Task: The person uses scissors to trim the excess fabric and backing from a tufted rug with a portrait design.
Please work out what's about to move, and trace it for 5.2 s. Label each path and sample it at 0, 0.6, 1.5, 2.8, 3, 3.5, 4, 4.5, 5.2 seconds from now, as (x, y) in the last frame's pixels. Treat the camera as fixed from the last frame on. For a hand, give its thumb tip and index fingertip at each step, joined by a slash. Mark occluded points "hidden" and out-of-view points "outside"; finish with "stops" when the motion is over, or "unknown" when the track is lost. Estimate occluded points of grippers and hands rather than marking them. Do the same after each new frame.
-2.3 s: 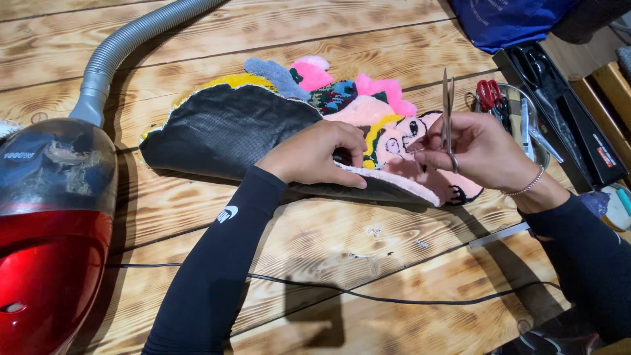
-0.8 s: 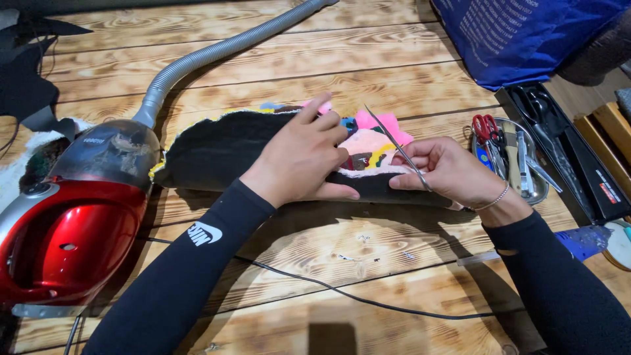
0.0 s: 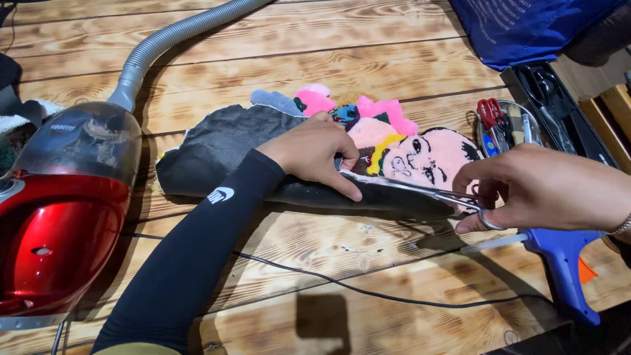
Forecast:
tufted portrait rug with black backing: (317, 148) (306, 138) (306, 137) (310, 135) stops
silver metal scissors: (434, 194) (419, 194) (422, 196) (421, 197) (420, 198) stops
left hand: (354, 201)/(334, 171) (347, 197)/(348, 172) (349, 196)/(355, 174) (350, 195)/(359, 175) (351, 194)/(359, 175) (352, 194)/(358, 176) (353, 194)/(358, 174) (351, 199)/(354, 181) (352, 200)/(352, 184)
right hand: (470, 232)/(473, 211) (452, 223)/(457, 203) (456, 220)/(467, 207) (455, 219)/(469, 209) (450, 219)/(453, 210) (445, 223)/(454, 216) (436, 233)/(444, 219) (437, 235)/(463, 226) (443, 229)/(472, 216)

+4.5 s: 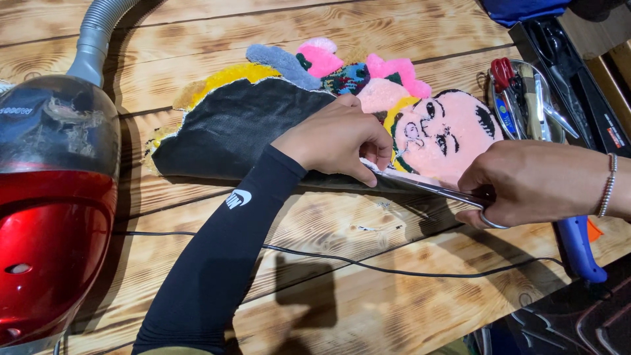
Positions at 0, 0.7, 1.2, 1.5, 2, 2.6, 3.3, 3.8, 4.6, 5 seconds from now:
right hand: (463, 223)/(487, 212) (469, 217)/(498, 202) (464, 216)/(494, 202) (472, 221)/(504, 202) (464, 217)/(494, 204) (468, 217)/(496, 197) (461, 213)/(478, 197) (465, 215)/(484, 196) (460, 221)/(482, 200) (462, 217)/(479, 200)

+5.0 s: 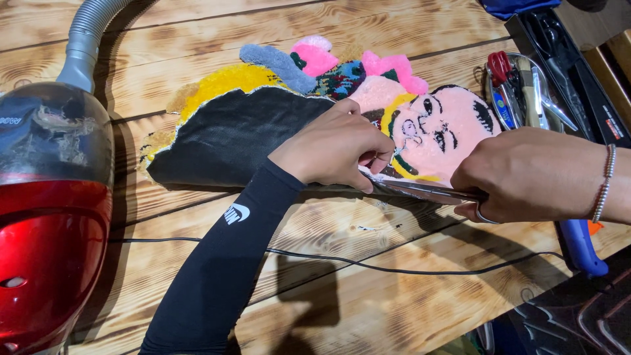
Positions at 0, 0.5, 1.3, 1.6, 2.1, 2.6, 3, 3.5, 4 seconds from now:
silver metal scissors: (437, 191) (433, 191) (439, 199) (433, 195) (430, 193) (425, 188) stops
right hand: (462, 217)/(478, 200) (459, 212)/(464, 198) (475, 223)/(473, 207) (472, 214)/(483, 206) (478, 214)/(485, 200) (474, 202)/(476, 201) (469, 194)/(476, 193) (467, 196)/(463, 194) (469, 193)/(457, 193)

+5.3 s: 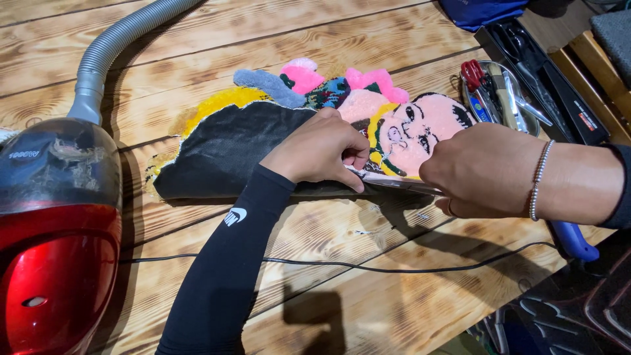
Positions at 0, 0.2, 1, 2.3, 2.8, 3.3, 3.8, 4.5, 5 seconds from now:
tufted portrait rug with black backing: (309, 131) (309, 131) (312, 131) (324, 132) (324, 130) (330, 125) (330, 127) (326, 124) (322, 121)
silver metal scissors: (412, 184) (408, 183) (411, 190) (393, 203) (390, 214) (387, 211) (386, 212) (384, 202) (386, 192)
left hand: (359, 194)/(347, 168) (363, 192)/(349, 168) (358, 184)/(352, 167) (356, 183)/(368, 173) (351, 185)/(358, 180) (347, 185)/(353, 180) (347, 184)/(349, 178) (349, 173)/(346, 163) (354, 160)/(350, 154)
right hand: (440, 208)/(443, 185) (442, 207)/(441, 185) (439, 223)/(444, 193) (405, 233)/(431, 230) (408, 244)/(416, 258) (403, 239)/(414, 253) (399, 241)/(412, 254) (403, 229)/(413, 242) (408, 214)/(417, 232)

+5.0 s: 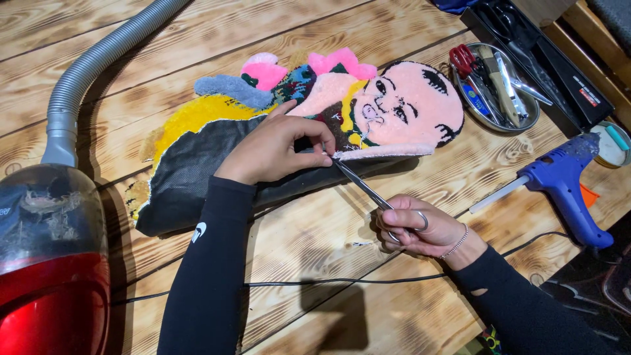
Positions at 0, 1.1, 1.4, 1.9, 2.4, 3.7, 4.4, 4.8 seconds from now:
right hand: (393, 212)/(406, 230) (369, 223)/(397, 229) (373, 222)/(402, 228) (372, 232)/(399, 230) (373, 224)/(397, 225) (366, 221)/(397, 222) (360, 217)/(393, 223) (369, 210)/(396, 215)

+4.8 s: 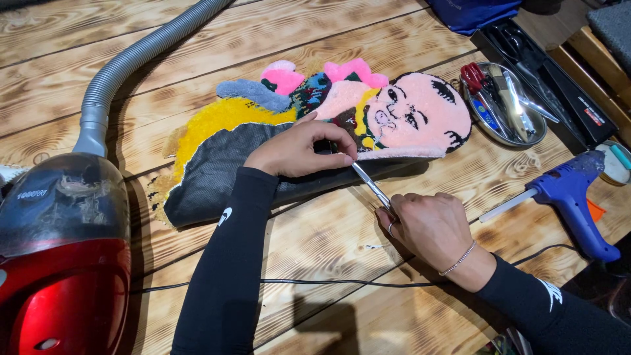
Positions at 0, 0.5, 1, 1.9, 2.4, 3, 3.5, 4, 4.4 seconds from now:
silver metal scissors: (375, 188) (376, 189) (380, 185) (387, 184) (382, 191) (375, 181) (379, 179) stops
left hand: (348, 165)/(349, 161) (348, 156)/(347, 157) (347, 154)/(345, 154) (345, 136)/(341, 135) (342, 163)/(348, 154) (343, 162)/(345, 151) (342, 161)/(344, 152) (341, 168)/(343, 153) (342, 169)/(343, 156)
right hand: (380, 212)/(407, 218) (380, 215)/(411, 219) (389, 211)/(419, 209) (388, 225)/(425, 211) (390, 223)/(416, 219) (386, 209)/(411, 210) (395, 206)/(416, 206) (384, 221)/(412, 210) (386, 215)/(409, 207)

